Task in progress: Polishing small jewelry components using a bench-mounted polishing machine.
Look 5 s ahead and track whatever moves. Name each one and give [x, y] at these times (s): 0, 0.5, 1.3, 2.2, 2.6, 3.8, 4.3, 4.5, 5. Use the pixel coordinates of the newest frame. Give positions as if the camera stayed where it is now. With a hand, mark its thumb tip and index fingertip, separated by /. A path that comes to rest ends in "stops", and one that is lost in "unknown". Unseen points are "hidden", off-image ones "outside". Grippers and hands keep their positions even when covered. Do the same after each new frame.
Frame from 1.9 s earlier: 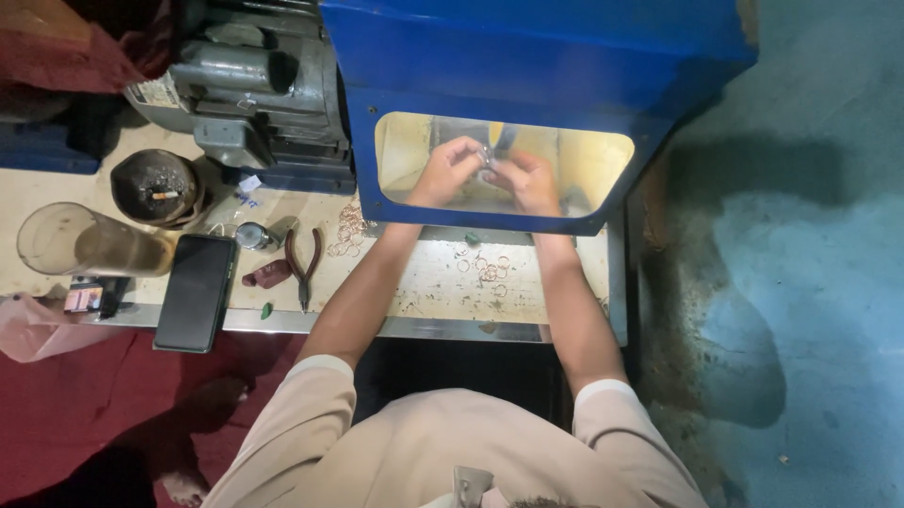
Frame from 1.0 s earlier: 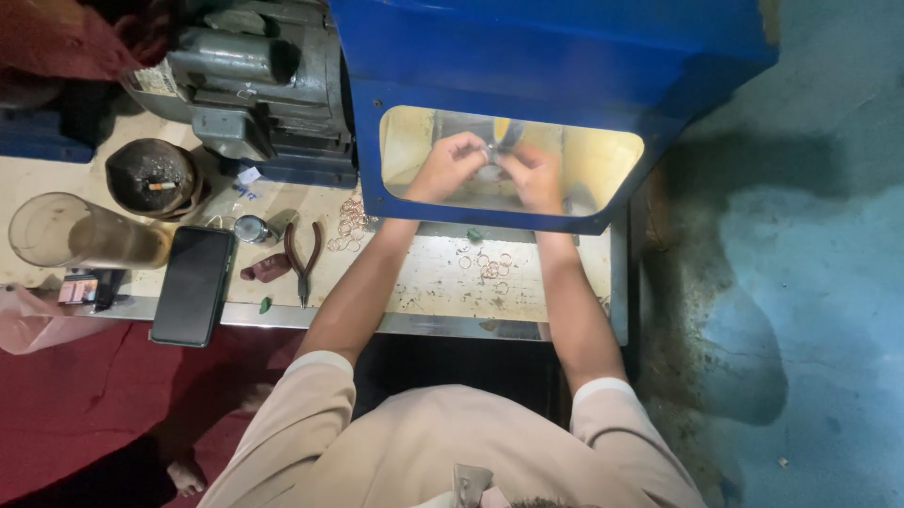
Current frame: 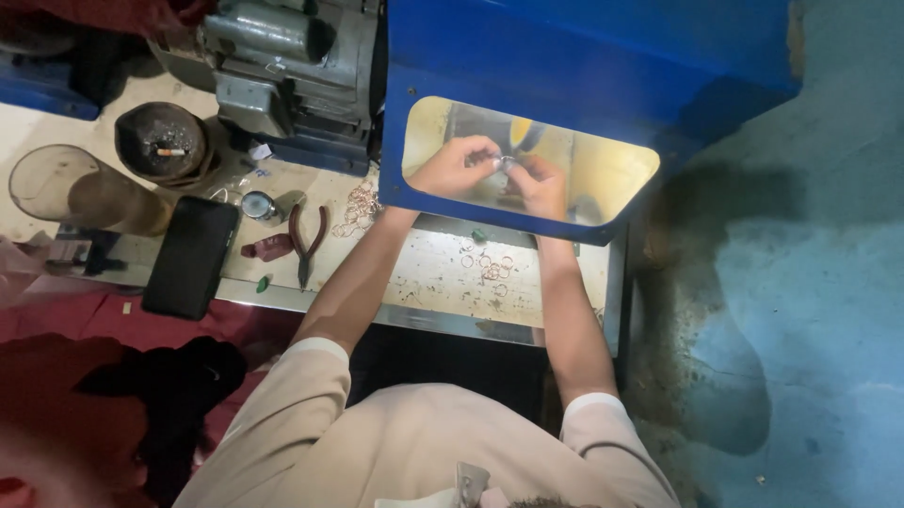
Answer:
left hand: [500, 163]/[506, 158] [504, 147]/[509, 142] [505, 143]/[510, 138] [510, 150]/[512, 141] [506, 158]/[504, 150] [511, 151]/[512, 143] [504, 154]/[505, 143] [508, 156]/[510, 144] [511, 149]/[508, 140]
right hand: [498, 162]/[507, 169] [507, 149]/[508, 158] [507, 146]/[507, 155] [512, 151]/[515, 159] [508, 162]/[515, 160] [516, 155]/[519, 164] [509, 161]/[517, 166] [509, 163]/[517, 164] [515, 155]/[517, 160]

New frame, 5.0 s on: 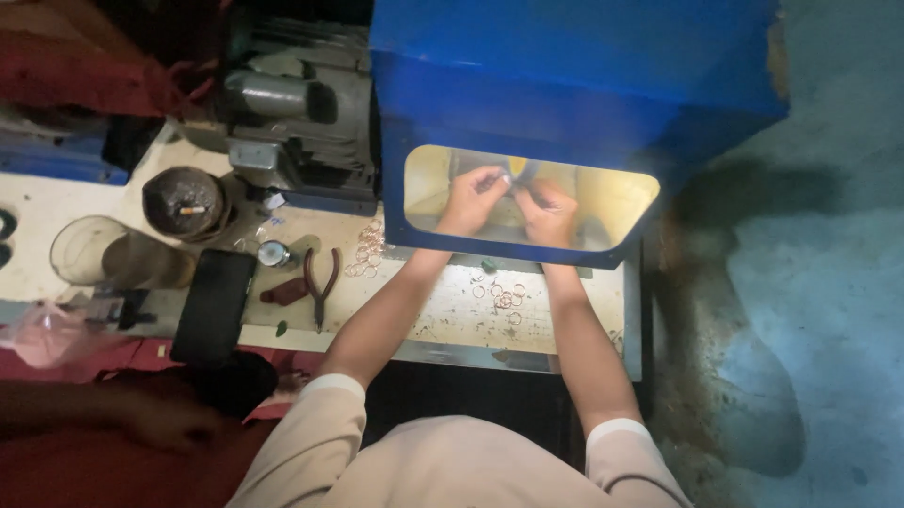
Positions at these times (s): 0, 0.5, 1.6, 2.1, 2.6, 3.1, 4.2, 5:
small metal ring: [508, 181] [506, 184] [506, 178] [486, 167] [493, 172] [504, 183] stops
left hand: [510, 178]/[507, 169] [506, 184]/[505, 174] [505, 176]/[509, 173] [489, 171]/[487, 167] [494, 173]/[486, 155] [506, 186]/[505, 170] [505, 187]/[503, 178] [510, 181]/[511, 175]
right hand: [513, 184]/[516, 189] [513, 189]/[519, 193] [514, 183]/[519, 189] [496, 226]/[502, 208] [493, 206]/[511, 190] [507, 191]/[513, 186] [511, 191]/[512, 189] [519, 188]/[518, 194]

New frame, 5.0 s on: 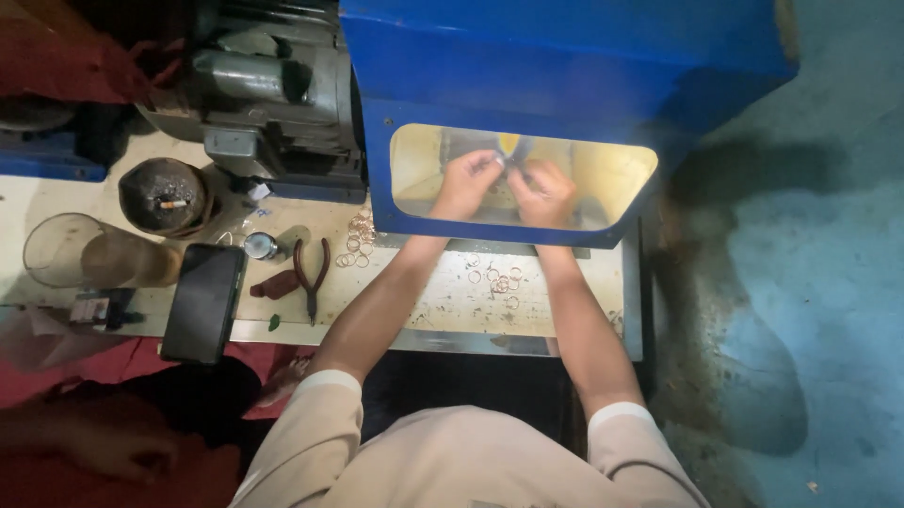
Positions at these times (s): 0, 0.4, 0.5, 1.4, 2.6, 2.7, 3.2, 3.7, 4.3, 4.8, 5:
left hand: [503, 163]/[504, 156] [496, 169]/[494, 154] [499, 170]/[497, 160] [504, 160]/[504, 151] [496, 157]/[496, 150] [494, 157]/[495, 151] [499, 167]/[496, 157] [499, 160]/[497, 153] [490, 160]/[485, 144] [504, 166]/[504, 160] [503, 161]/[504, 155]
right hand: [513, 169]/[511, 175] [505, 173]/[505, 176] [509, 173]/[508, 173] [514, 165]/[511, 169] [505, 169]/[508, 175] [505, 170]/[508, 175] [500, 171]/[502, 169] [498, 164]/[501, 165] [491, 167]/[498, 171] [505, 168]/[504, 173] [503, 164]/[503, 169]

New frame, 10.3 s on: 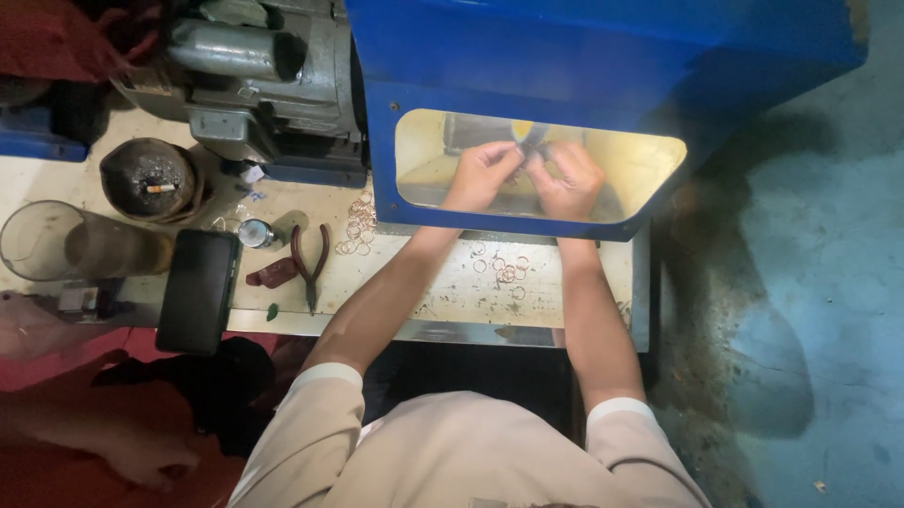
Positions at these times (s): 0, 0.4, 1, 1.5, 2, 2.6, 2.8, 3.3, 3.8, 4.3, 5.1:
small metal ring: [524, 154] [467, 123] [480, 129] [506, 147] stops
left hand: [522, 152]/[527, 147] [459, 115]/[470, 132] [481, 128]/[486, 122] [505, 144]/[509, 138] [521, 147]/[521, 138] [516, 144]/[519, 137] [512, 139]/[513, 133] [513, 142]/[516, 138] [506, 145]/[509, 145] [509, 140]/[512, 135] [511, 145]/[514, 140]
right hand: [530, 149]/[533, 155] [452, 207]/[454, 214] [483, 210]/[484, 219] [507, 153]/[511, 152] [522, 145]/[521, 150] [523, 147]/[520, 150] [520, 145]/[524, 146] [521, 149]/[524, 148] [512, 151]/[519, 151] stops

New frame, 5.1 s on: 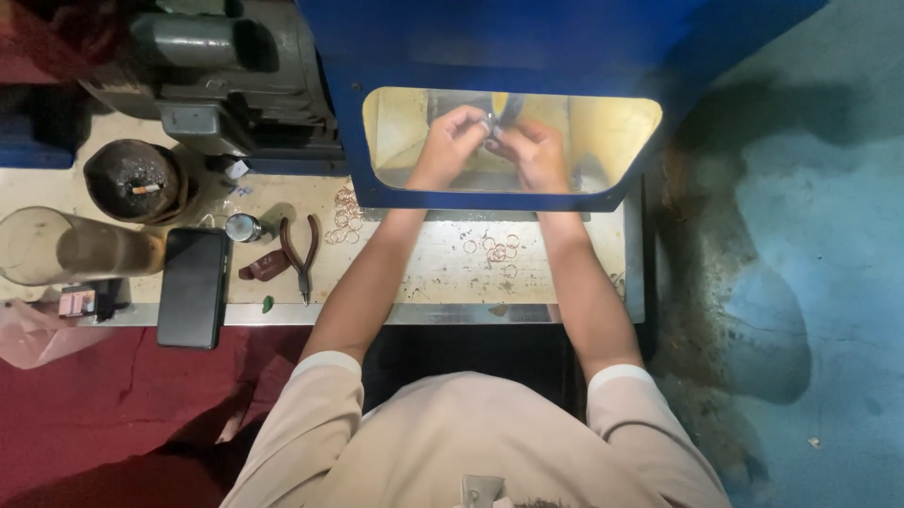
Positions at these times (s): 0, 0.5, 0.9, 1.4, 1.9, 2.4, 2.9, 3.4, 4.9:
left hand: [490, 123]/[493, 118] [497, 119]/[500, 116] [493, 117]/[496, 115] [497, 124]/[501, 123] [492, 122]/[499, 119] [424, 87]/[434, 96] [434, 83]/[434, 94] [425, 84]/[428, 92] [479, 111]/[476, 102]
right hand: [491, 124]/[497, 123] [505, 122]/[504, 127] [494, 121]/[496, 127] [501, 126]/[507, 130] [498, 133]/[501, 131] [479, 118]/[492, 114] [464, 113]/[436, 109] [463, 103]/[462, 88] [476, 126]/[485, 115]

